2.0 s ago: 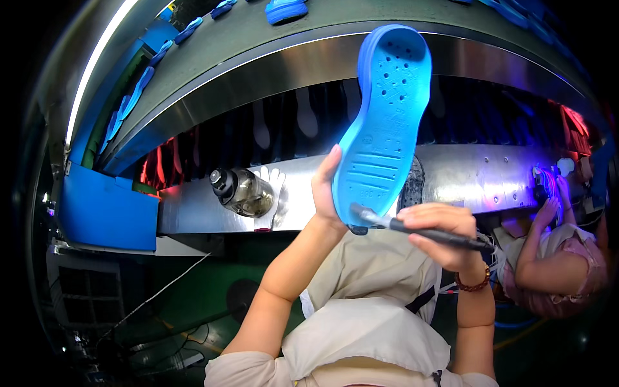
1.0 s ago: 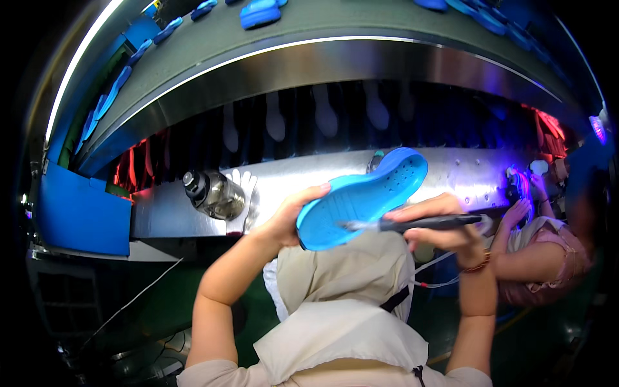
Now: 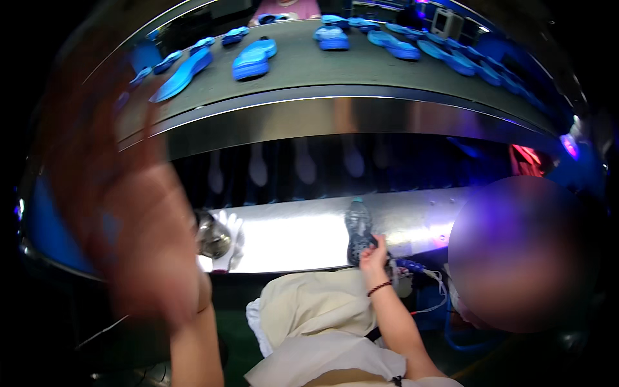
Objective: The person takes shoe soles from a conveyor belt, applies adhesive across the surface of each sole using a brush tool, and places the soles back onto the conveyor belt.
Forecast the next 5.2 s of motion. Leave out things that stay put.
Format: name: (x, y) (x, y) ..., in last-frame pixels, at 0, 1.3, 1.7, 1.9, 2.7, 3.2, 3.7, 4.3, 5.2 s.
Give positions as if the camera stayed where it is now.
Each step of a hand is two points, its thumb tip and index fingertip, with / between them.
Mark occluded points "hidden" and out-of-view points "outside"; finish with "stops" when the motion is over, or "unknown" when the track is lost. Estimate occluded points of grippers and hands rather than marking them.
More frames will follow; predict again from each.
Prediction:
blue shoe sole: (253, 59) (253, 59) (253, 59) (253, 59) (253, 59) (253, 59) (253, 59) (266, 47) (352, 47)
right hand: (378, 232)/(376, 239) (432, 296)/(403, 272) (438, 286)/(413, 262) (444, 284)/(419, 259) (503, 258)/(481, 233) (513, 259)/(491, 231) (451, 231)/(428, 219) (379, 266)/(361, 262) (372, 282)/(363, 275)

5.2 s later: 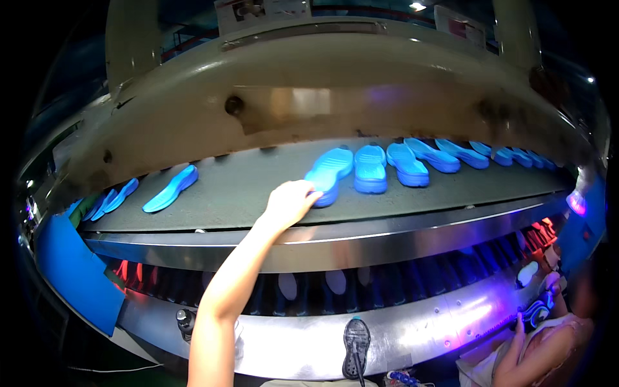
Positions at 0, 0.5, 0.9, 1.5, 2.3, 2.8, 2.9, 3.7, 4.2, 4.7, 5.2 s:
blue shoe sole: (328, 174) (274, 320) (274, 381) (280, 376) (290, 376) (319, 361) (321, 361) (346, 361) (344, 365) (327, 352) (299, 335)
black adhesive brush with tube: (357, 365) (371, 361) (370, 349) (387, 349) (399, 365) (402, 368) (398, 368) (362, 363) (377, 363) (377, 380) outside
left hand: (315, 197)/(312, 194) (243, 348)/(279, 335) (265, 377)/(279, 372) (276, 377)/(287, 376) (286, 376)/(293, 376) (284, 347)/(326, 349) (287, 344)/(326, 346) (314, 345)/(351, 342) (308, 346)/(356, 347) (282, 341)/(339, 336) (250, 329)/(311, 315)
right hand: outside/(353, 386) (374, 362)/(374, 352) (359, 346)/(360, 344) (378, 342)/(377, 340) (390, 359)/(390, 356) (388, 365)/(388, 357) (384, 365)/(383, 357) (349, 352)/(350, 344) (361, 360)/(358, 352) (363, 379)/(362, 369) outside/(366, 385)

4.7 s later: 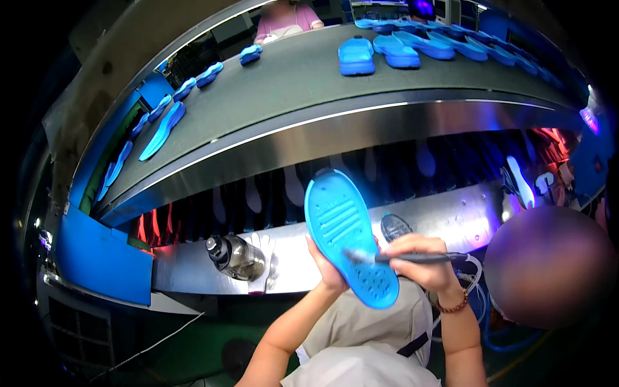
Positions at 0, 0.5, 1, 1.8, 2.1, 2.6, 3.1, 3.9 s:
blue shoe sole: (349, 239) (317, 221) (357, 195) (371, 265) (357, 263) (344, 252) (320, 246) (337, 199)
black adhesive brush with tube: (406, 257) (417, 274) (398, 271) (417, 280) (416, 277) (380, 282) (404, 309) (384, 305)
left hand: (302, 235)/(360, 221) (267, 228)/(327, 199) (312, 244)/(359, 221) (340, 248)/(364, 257) (310, 247)/(336, 252) (306, 234)/(354, 224) (273, 232)/(324, 212) (297, 233)/(337, 215)
right hand: (391, 265)/(388, 253) (396, 285)/(394, 273) (392, 277)/(387, 264) (410, 289)/(401, 280) (412, 288)/(406, 277) (373, 282)/(370, 273) (384, 311)/(378, 301) (375, 310)/(369, 295)

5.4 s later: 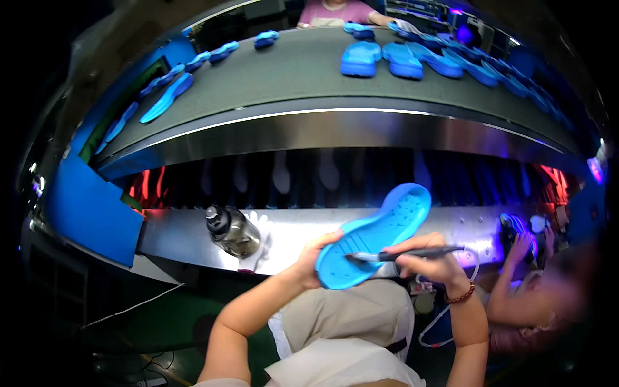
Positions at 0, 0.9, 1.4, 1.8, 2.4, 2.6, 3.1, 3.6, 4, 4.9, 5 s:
blue shoe sole: (374, 237) (208, 80) stops
blue shoe sole: (360, 59) (360, 59) (360, 59) (360, 59) (358, 60) (349, 66) (338, 111) (340, 263) (375, 240) stops
black adhesive brush with tube: (404, 254) (432, 260) (432, 260) (425, 257) (427, 258) (426, 258) (441, 262) (436, 262) (417, 224) (409, 250) (404, 262)
left hand: (344, 228)/(369, 233) (203, 110)/(225, 97) (364, 86)/(341, 49) (371, 84)/(341, 48) (367, 91)/(345, 64) (363, 86)/(351, 71) (315, 154)/(323, 137) (337, 260)/(349, 259) (340, 223)/(392, 228) (342, 223)/(388, 220) (341, 221)/(383, 222)
right hand: (419, 246)/(411, 237) (431, 258)/(426, 249) (430, 258)/(428, 249) (421, 256)/(421, 250) (428, 255)/(425, 247) (427, 255)/(424, 247) (439, 254)/(436, 246) (435, 258)/(431, 250) (414, 227)/(411, 217) (395, 256)/(390, 243) (401, 260)/(395, 247)

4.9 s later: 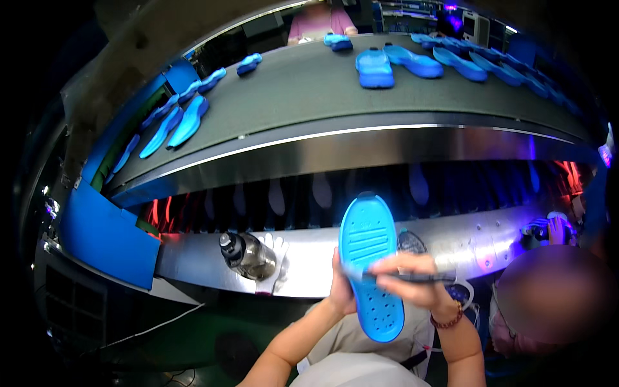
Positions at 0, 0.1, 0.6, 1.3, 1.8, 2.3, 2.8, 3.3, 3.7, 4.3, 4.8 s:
blue shoe sole: (371, 267) (371, 266) (369, 264) (352, 239) (335, 222) (337, 234) (360, 205) (414, 256) (399, 281) (368, 273) (361, 278)
black adhesive brush with tube: (399, 276) (393, 290) (404, 286) (418, 275) (427, 287) (413, 310) (413, 282) (428, 316) (436, 305) (420, 293) (418, 293)
left hand: (333, 249)/(380, 242) (332, 247)/(378, 243) (327, 247)/(381, 245) (303, 239)/(369, 224) (285, 227)/(351, 207) (284, 235)/(351, 218) (316, 255)/(362, 220) (363, 251)/(394, 251) (364, 266)/(386, 274) (324, 248)/(370, 242) (320, 250)/(365, 244)
right hand: (383, 283)/(377, 269) (389, 288)/(382, 274) (392, 288)/(387, 275) (404, 288)/(402, 274) (410, 291)/(407, 279) (405, 316)/(401, 304) (410, 290)/(406, 276) (417, 321)/(409, 311) (430, 315)/(420, 308) (412, 300)/(409, 287) (398, 308)/(396, 296)

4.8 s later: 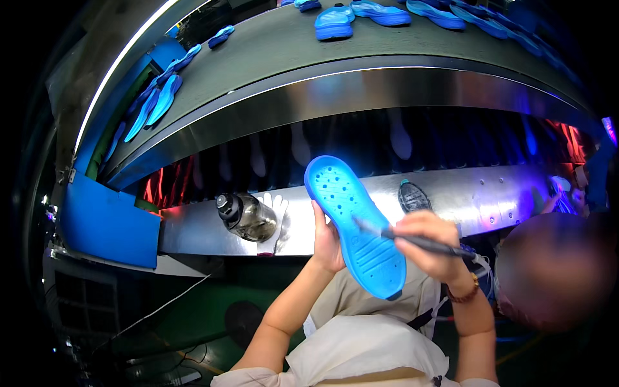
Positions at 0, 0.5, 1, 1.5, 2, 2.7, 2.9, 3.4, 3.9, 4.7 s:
blue shoe sole: (355, 227) (332, 203) (353, 164) (370, 160) (401, 241) (385, 229) (366, 214) (191, 82) stops
blue shoe sole: (335, 22) (335, 22) (335, 22) (335, 22) (335, 22) (335, 22) (335, 22) (335, 22) (339, 9) (368, 225)
black adhesive brush with tube: (414, 240) (415, 269) (401, 255) (407, 273) (423, 276) (455, 191) (415, 249) (452, 234) (452, 231) (444, 231)
left hand: (311, 201)/(358, 192) (281, 184)/(334, 170) (309, 196)/(350, 175) (323, 180)/(367, 172) (378, 220)/(389, 232) (352, 219)/(380, 220) (334, 215)/(360, 210) (203, 80)/(221, 73) (315, 49)/(301, 40) (333, 216)/(379, 219)
right hand: (395, 256)/(391, 243) (402, 273)/(395, 263) (390, 266)/(389, 252) (396, 284)/(390, 273) (421, 279)/(407, 276) (444, 196)/(439, 188) (417, 247)/(412, 239) (447, 230)/(441, 221) (444, 232)/(442, 219) (439, 233)/(435, 220)

